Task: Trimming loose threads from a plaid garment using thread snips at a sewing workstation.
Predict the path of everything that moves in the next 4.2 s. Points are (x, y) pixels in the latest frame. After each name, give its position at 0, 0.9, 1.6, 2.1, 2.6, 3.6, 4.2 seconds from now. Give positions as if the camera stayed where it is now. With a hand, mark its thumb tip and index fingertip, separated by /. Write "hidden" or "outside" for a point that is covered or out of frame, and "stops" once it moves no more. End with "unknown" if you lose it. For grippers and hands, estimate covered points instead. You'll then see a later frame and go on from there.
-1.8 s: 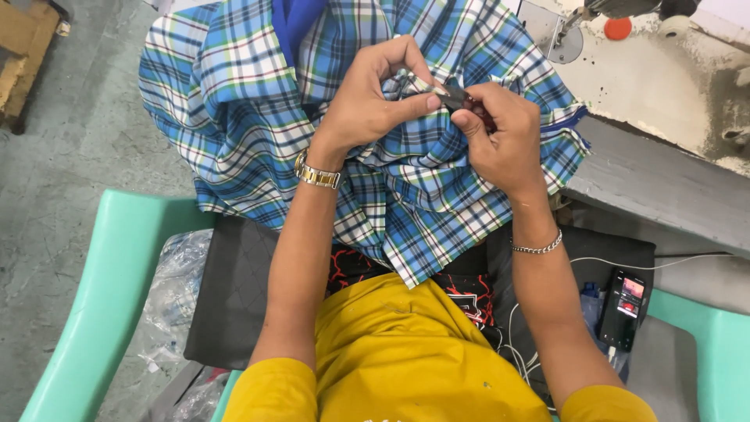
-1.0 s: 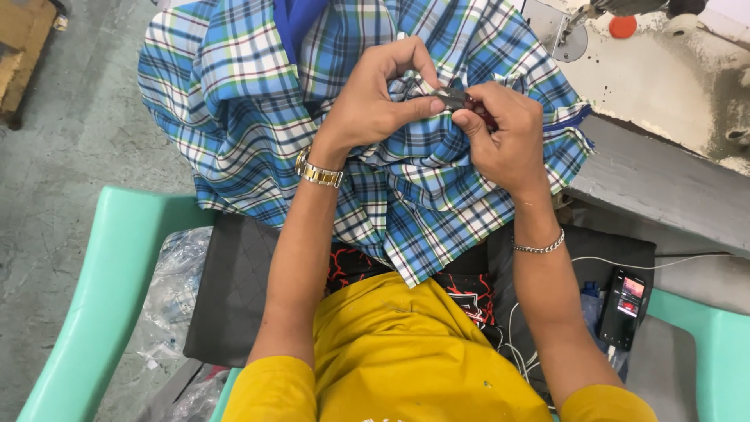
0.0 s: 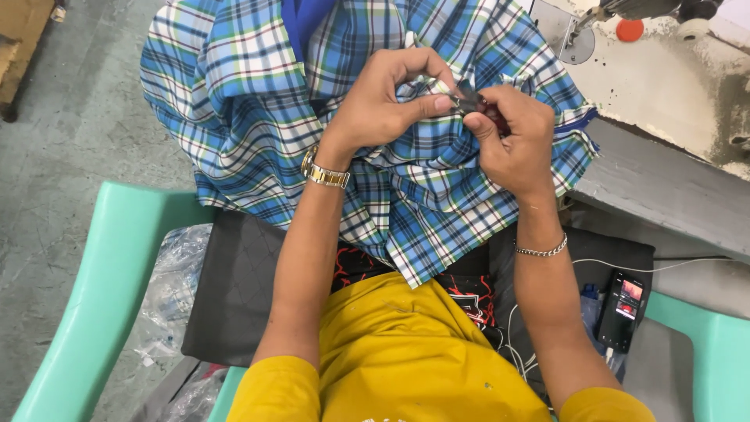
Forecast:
blue plaid garment: (355, 127) (353, 125) (358, 123) (351, 132) (351, 142) (378, 146) (379, 124)
red-handled thread snips: (483, 107) (517, 128) (568, 124) (464, 172) (478, 208) (558, 248) (603, 152)
left hand: (456, 98)/(454, 93) (432, 104)/(456, 85) (447, 129)/(466, 113) (415, 135)/(453, 107) (460, 157)/(502, 119) (525, 143)/(538, 104) (530, 145)/(542, 133)
right hand: (469, 116)/(472, 116) (486, 112)/(493, 122) (527, 115)/(533, 128) (453, 155)/(442, 142) (423, 189)/(460, 187) (528, 215)/(530, 216) (571, 126)/(566, 131)

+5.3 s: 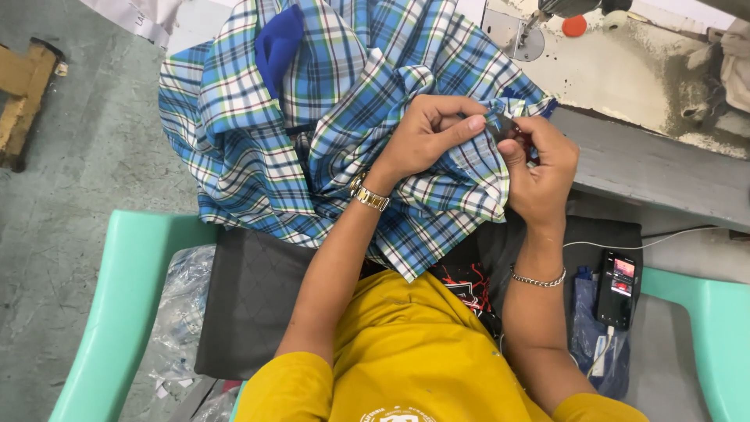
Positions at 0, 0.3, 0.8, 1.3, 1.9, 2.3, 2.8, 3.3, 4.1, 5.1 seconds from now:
blue plaid garment: (349, 131) (348, 132) (352, 135) (361, 156) (362, 158) (361, 149) (372, 160) (361, 133) (366, 123) (356, 132)
red-handled thread snips: (516, 132) (513, 132) (593, 185) (577, 207) (557, 233) (584, 198) (671, 190) (619, 138) (524, 101) (566, 121)
left hand: (478, 115)/(494, 116) (477, 116)/(494, 114) (481, 118)/(491, 126) (485, 159)/(494, 165) (507, 161)/(518, 162) (492, 116)/(506, 97) (534, 221)/(482, 214) (493, 93)/(455, 118) (452, 94)/(459, 89) (451, 89)/(431, 90)
right hand: (500, 138)/(504, 134) (500, 134)/(502, 133) (583, 200)/(569, 201) (475, 224)/(531, 257) (487, 207)/(548, 221) (535, 187)/(561, 204) (592, 202)/(636, 208) (567, 128)/(588, 157) (475, 104)/(513, 108) (516, 114)/(539, 131)

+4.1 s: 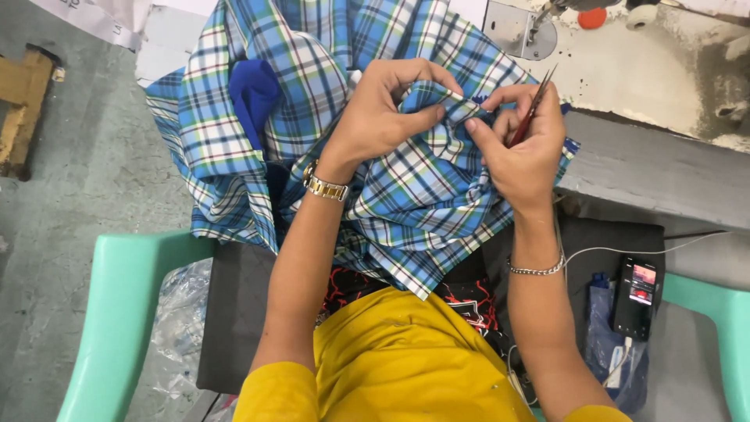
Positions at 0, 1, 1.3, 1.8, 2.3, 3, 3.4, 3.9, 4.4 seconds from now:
blue plaid garment: (352, 141) (340, 152) (342, 157) (344, 166) (352, 184) (340, 167) (370, 192) (390, 216) (414, 261)
red-handled thread snips: (530, 113) (578, 136) (580, 131) (571, 133) (616, 133) (668, 133) (654, 141) stops
left hand: (446, 107)/(453, 102) (444, 102)/(421, 106) (444, 121)/(441, 93) (389, 292)/(391, 281) (400, 267)/(394, 249) (360, 281)/(355, 269) (345, 285)/(339, 275) (235, 293)/(237, 282) (126, 252)/(76, 246)
right hand: (474, 115)/(516, 121) (520, 127)/(546, 145) (535, 122)/(563, 132) (516, 130)/(547, 140) (414, 397)/(452, 386) (630, 134)/(651, 128) (511, 136)/(538, 92) (614, 138)/(634, 134) (693, 180)/(691, 175)

